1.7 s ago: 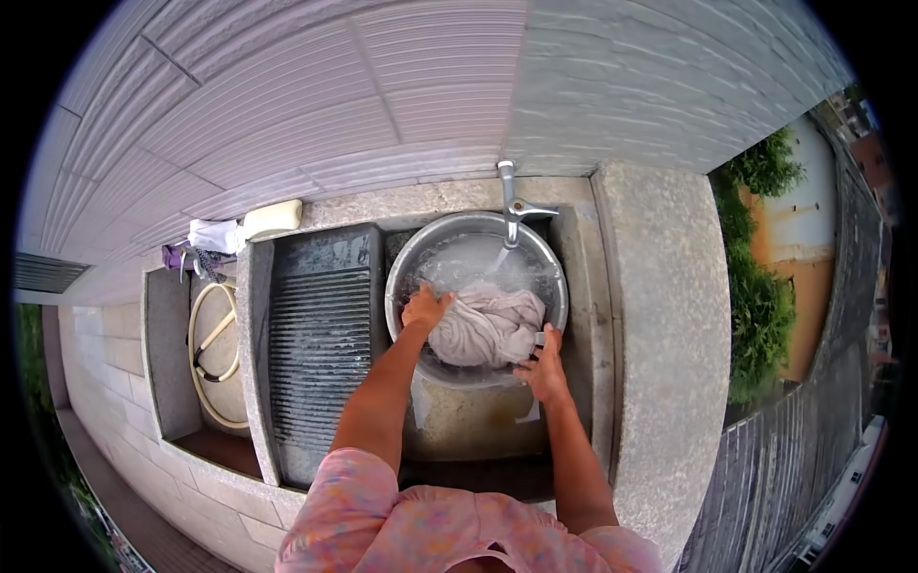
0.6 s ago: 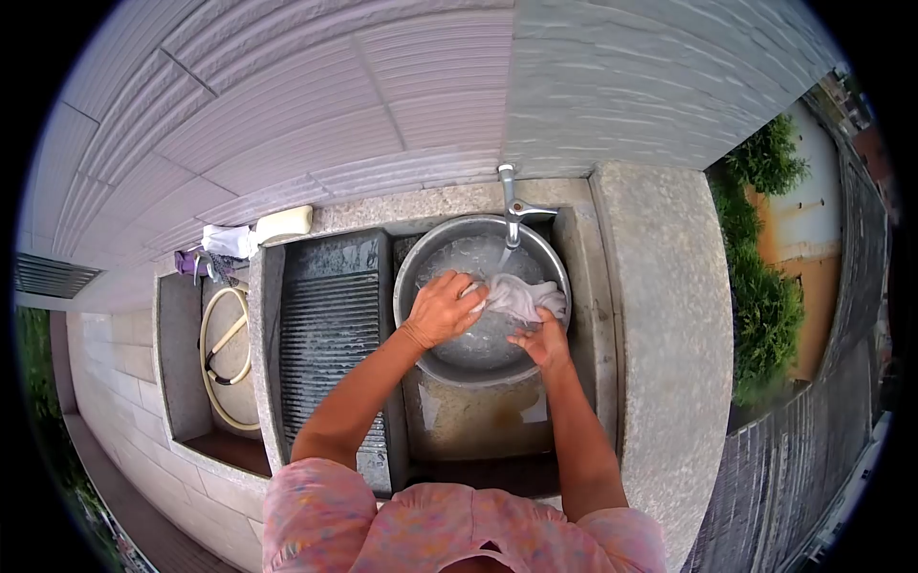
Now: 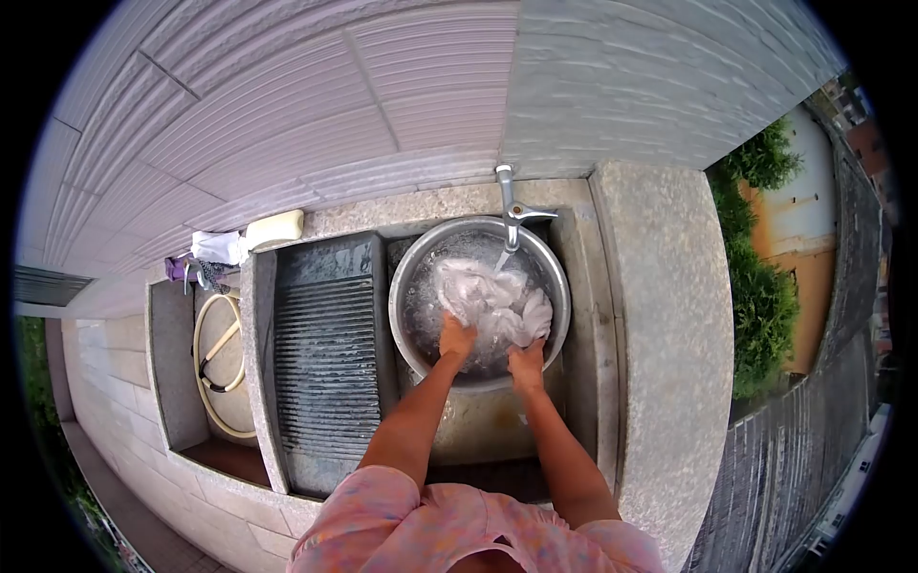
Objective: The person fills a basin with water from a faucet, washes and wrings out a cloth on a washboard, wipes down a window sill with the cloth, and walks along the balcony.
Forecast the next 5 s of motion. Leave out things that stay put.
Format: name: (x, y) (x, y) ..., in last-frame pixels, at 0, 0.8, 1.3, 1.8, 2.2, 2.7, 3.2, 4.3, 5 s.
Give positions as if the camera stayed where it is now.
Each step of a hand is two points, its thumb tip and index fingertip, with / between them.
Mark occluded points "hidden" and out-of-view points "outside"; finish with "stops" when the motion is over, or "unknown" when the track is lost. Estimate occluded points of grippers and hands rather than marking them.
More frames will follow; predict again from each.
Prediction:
light grey cloth: (492, 305) (546, 335) (491, 320) (540, 340) (489, 331) (506, 314) (533, 338) (501, 320) (496, 428)
left hand: (475, 323)/(454, 312) (565, 357)/(547, 347) (452, 299)/(429, 293) (567, 391)/(577, 366) (476, 289)/(462, 278) (506, 337)/(505, 317) (538, 304)/(516, 308) (458, 352)/(458, 334) (504, 509)/(531, 512)
right hand: (510, 349)/(532, 333) (545, 316)/(522, 308) (539, 327)/(535, 332) (553, 306)/(509, 307) (518, 327)/(503, 331) (539, 306)/(522, 314) (537, 313)/(514, 304) (510, 206)/(535, 202) (517, 353)/(470, 370)

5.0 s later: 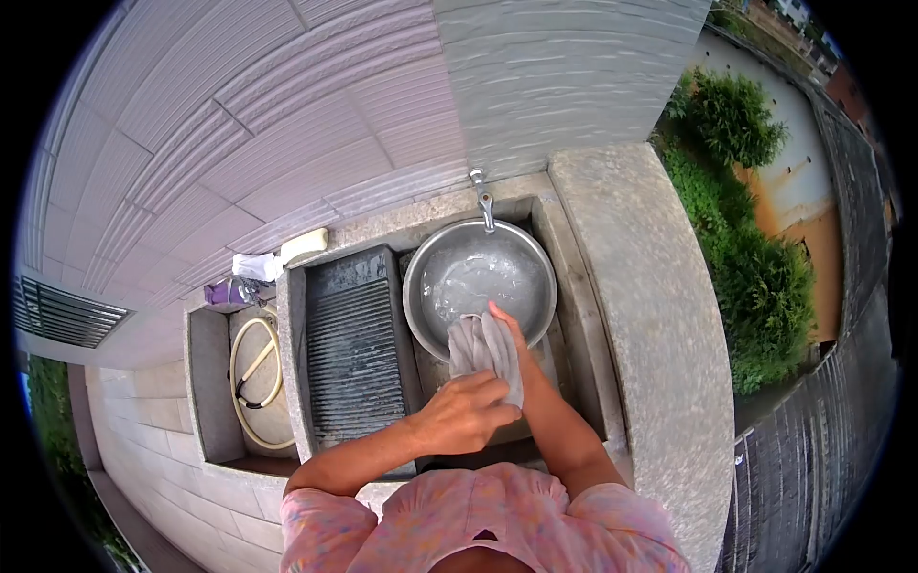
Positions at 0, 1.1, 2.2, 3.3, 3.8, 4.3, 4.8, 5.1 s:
light grey cloth: (483, 351) (475, 337) (481, 353) (477, 367) (483, 380) (485, 389) (549, 367) (555, 381)
left hand: (495, 414)/(516, 408) (439, 285)/(453, 272) (445, 291)/(458, 303) (485, 322)/(485, 331) (500, 343)/(494, 348) (509, 337)/(500, 346) (470, 350)/(480, 363) (464, 353)/(466, 359)
right hand: (499, 301)/(463, 319) (522, 318)/(469, 322) (495, 330)/(470, 339) (463, 383)/(489, 351) (465, 391)/(493, 368) (469, 392)/(492, 372) (559, 373)/(564, 362) (570, 388)/(578, 369)

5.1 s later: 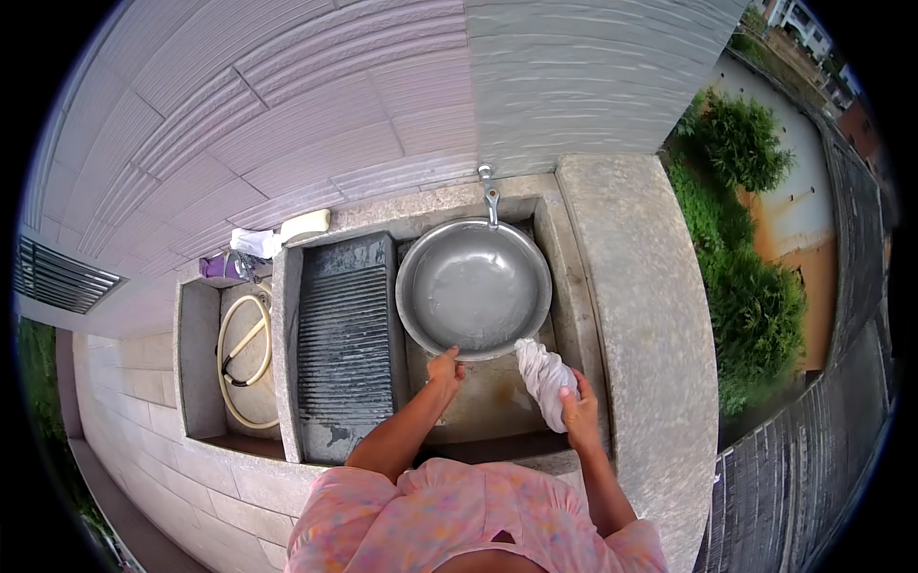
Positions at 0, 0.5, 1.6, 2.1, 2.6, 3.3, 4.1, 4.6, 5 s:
light grey cloth: (546, 381) (557, 384) (559, 398) (552, 395) (421, 445) (264, 561) (204, 529) (178, 496) (157, 485)
round steel basin: (473, 288) (462, 316) (428, 339) (467, 348) (450, 355) stops
left hand: (456, 346)/(457, 353) (438, 321)/(439, 332) (384, 341)/(385, 358) (424, 387)/(423, 389) (373, 438)/(414, 436) outside/(251, 553) (195, 538)/(194, 528) (174, 510)/(172, 500) (149, 494)/(148, 488)
right hand: (561, 389)/(569, 370) (584, 389)/(579, 376) (587, 399)/(579, 385) (581, 394)/(573, 378) (436, 465)/(438, 423) (266, 557)/(254, 537) (204, 518)/(207, 517) (176, 481)/(181, 481) (163, 486)/(165, 470)

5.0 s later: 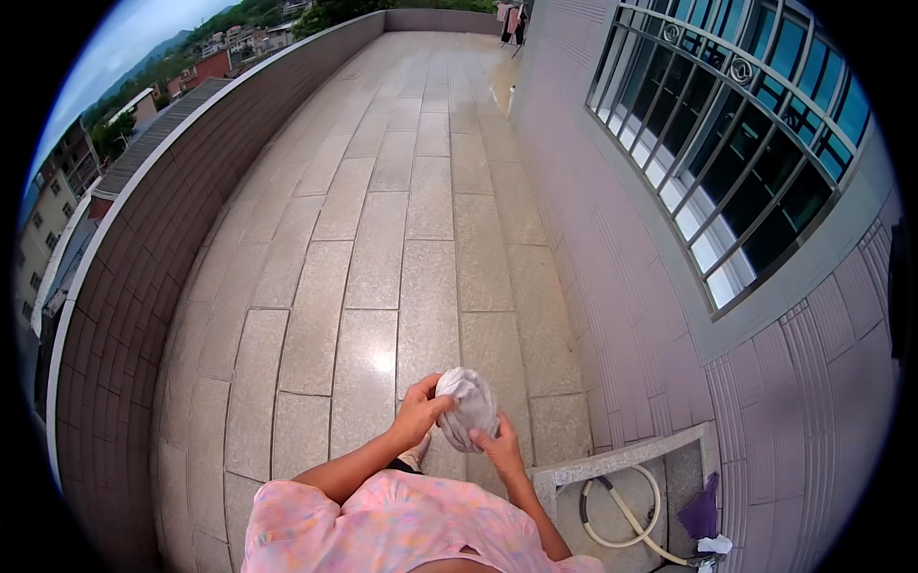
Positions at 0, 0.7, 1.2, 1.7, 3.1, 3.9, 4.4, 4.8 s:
light grey cloth: (466, 408) (475, 242) (456, 167) (469, 131) (522, 123) (583, 198) (651, 212) (666, 224)
left hand: (453, 402)/(459, 385) (473, 227)/(475, 219) (450, 150)/(450, 152) (461, 117)/(468, 117) (524, 112)/(526, 114) (587, 180)/(588, 182) (630, 195)/(631, 198) (647, 211)/(648, 213)
right hand: (471, 433)/(484, 407) (482, 259)/(479, 254) (467, 177)/(468, 177) (479, 141)/(479, 142) (520, 134)/(526, 139) (585, 228)/(589, 233) (661, 221)/(669, 223) (680, 233)/(696, 233)

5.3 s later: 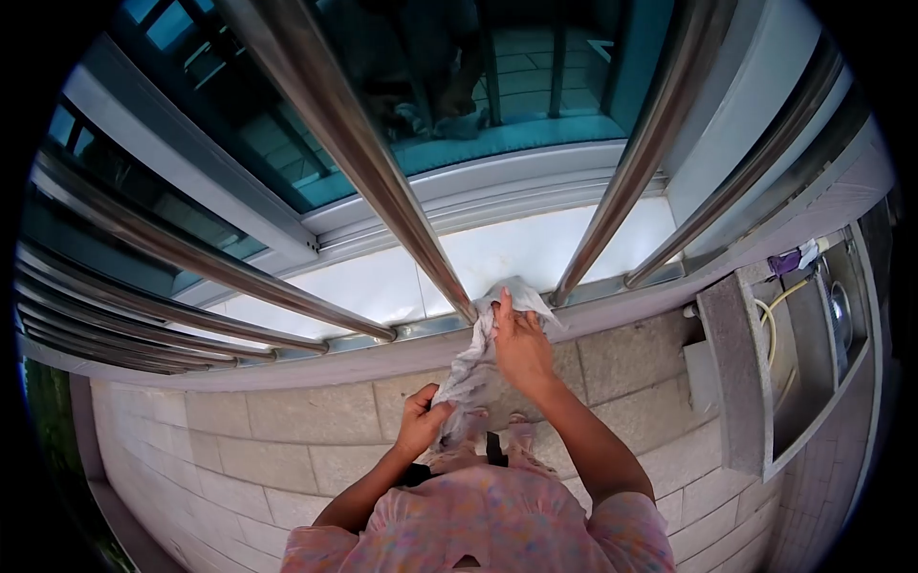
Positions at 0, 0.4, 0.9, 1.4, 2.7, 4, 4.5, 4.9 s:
light grey cloth: (480, 347) (492, 321) (493, 325) (493, 331) (467, 430) (271, 565) (212, 514) (171, 488)
left hand: (452, 405)/(454, 401) (471, 397)/(474, 388) (479, 397)/(481, 388) (475, 400)/(478, 392) (429, 447)/(429, 442) outside (217, 545)/(218, 540) (191, 517)/(190, 511)
right hand: (499, 330)/(509, 290) (500, 298)/(508, 256) (505, 295)/(513, 253) (509, 309)/(517, 266) (522, 400)/(519, 391) (301, 561)/(308, 559) (212, 494)/(216, 501) (161, 478)/(163, 486)

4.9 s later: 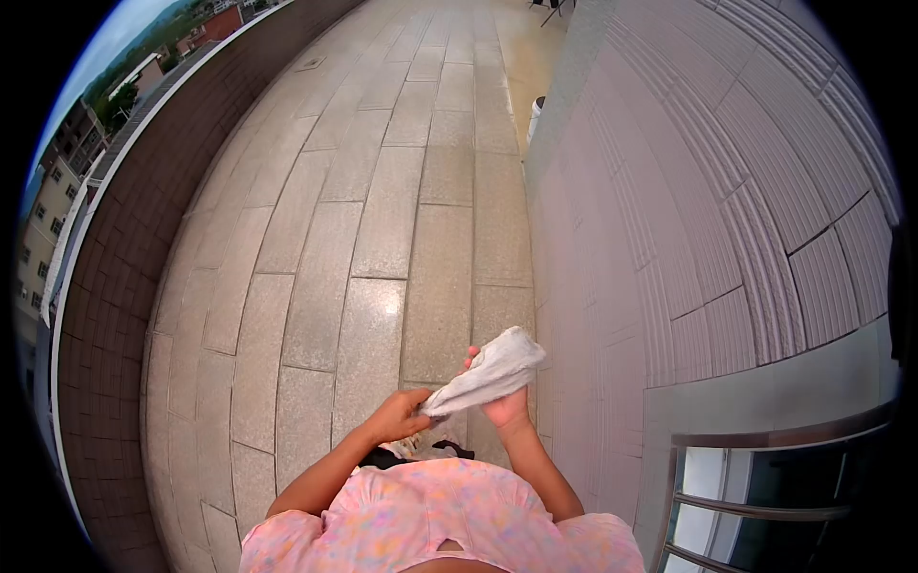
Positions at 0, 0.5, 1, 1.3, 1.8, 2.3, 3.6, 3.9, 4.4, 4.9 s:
light grey cloth: (491, 372) (486, 164) (525, 93) (526, 77) (530, 53) (540, 29) (564, 14) (564, 9) outside outside
left hand: (431, 419)/(440, 402) (439, 221)/(447, 206) (423, 142)/(422, 144) (355, 184)/(354, 189) (418, 77)/(417, 80) (453, 76)/(453, 79) (488, 32)/(485, 34) (492, 33)/(490, 34) outside/(553, 1) outside
right hand: (514, 351)/(491, 343) (499, 157)/(487, 156) (532, 85)/(530, 85) (532, 72)/(533, 73) (534, 51)/(541, 52) (536, 29)/(541, 29) (558, 15)/(559, 13) (558, 9)/(559, 8) outside outside

